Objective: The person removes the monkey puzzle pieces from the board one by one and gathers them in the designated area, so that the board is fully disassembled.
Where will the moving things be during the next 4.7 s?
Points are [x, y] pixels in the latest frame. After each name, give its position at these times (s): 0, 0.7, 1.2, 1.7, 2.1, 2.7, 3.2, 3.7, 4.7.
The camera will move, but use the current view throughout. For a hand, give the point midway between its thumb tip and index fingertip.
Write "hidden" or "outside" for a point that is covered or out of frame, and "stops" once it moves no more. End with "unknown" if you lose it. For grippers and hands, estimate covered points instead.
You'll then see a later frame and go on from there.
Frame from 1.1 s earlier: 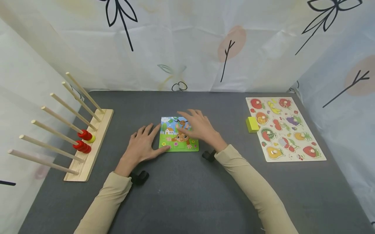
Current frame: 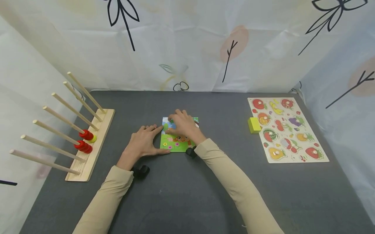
sky and leaves corner jigsaw piece: [169, 124] [170, 125] [170, 124] [169, 123] [169, 123] [169, 123] [172, 121] [188, 116] [200, 119]
right hand: [166, 126] [166, 127] [165, 126] [164, 126] [166, 124] [165, 124] [167, 121] [183, 116] [198, 119]

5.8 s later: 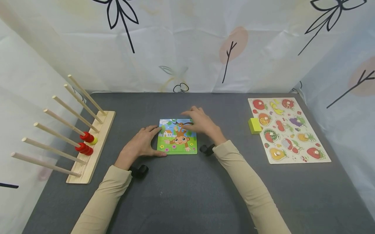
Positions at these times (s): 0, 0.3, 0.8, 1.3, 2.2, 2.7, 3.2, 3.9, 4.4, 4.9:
right hand: [180, 121] [172, 126] [169, 128] [170, 129] [170, 125] stops

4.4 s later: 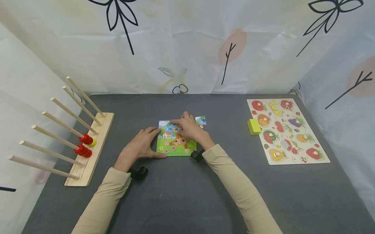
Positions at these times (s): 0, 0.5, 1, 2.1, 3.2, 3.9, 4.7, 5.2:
monkey legs jigsaw piece: [176, 127] [178, 127] [188, 122] [214, 120] hidden [217, 120] stops
right hand: [171, 127] [172, 127] [186, 121] [213, 119] [201, 120] [184, 130] stops

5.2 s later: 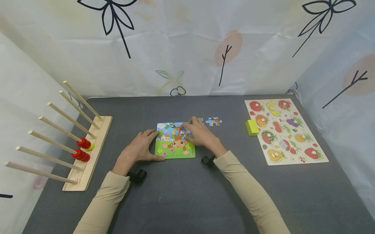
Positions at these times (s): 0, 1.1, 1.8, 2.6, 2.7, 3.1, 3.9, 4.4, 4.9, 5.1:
tree branch corner jigsaw piece: [185, 129] [184, 129] [185, 130] [188, 129] [190, 129] [203, 126] [231, 120] stops
right hand: [181, 133] [180, 131] [181, 131] [185, 128] [187, 128] [201, 124] [229, 119] [225, 119] [223, 120] [220, 120]

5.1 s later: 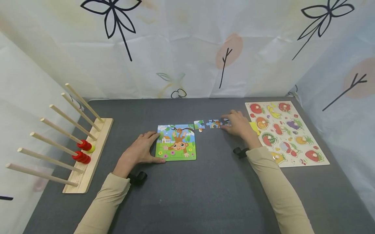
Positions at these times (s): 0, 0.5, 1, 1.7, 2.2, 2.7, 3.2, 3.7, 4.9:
little house jigsaw piece: [166, 142] [166, 142] [166, 142] [166, 142] [166, 141] [166, 142] [170, 140] [190, 136] [203, 137]
right hand: [220, 122] [204, 125] [174, 135] [161, 143] [161, 143] [161, 142] [167, 140] [188, 136] [200, 138]

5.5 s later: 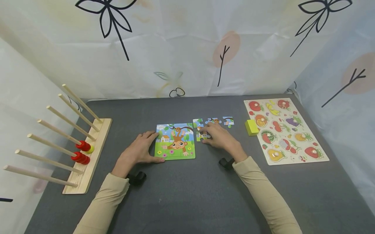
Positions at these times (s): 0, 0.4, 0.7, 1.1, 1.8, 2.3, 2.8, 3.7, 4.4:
right hand: [199, 138] [199, 139] [198, 139] [187, 136] [172, 145] [172, 146] [171, 145] [169, 143] [171, 141]

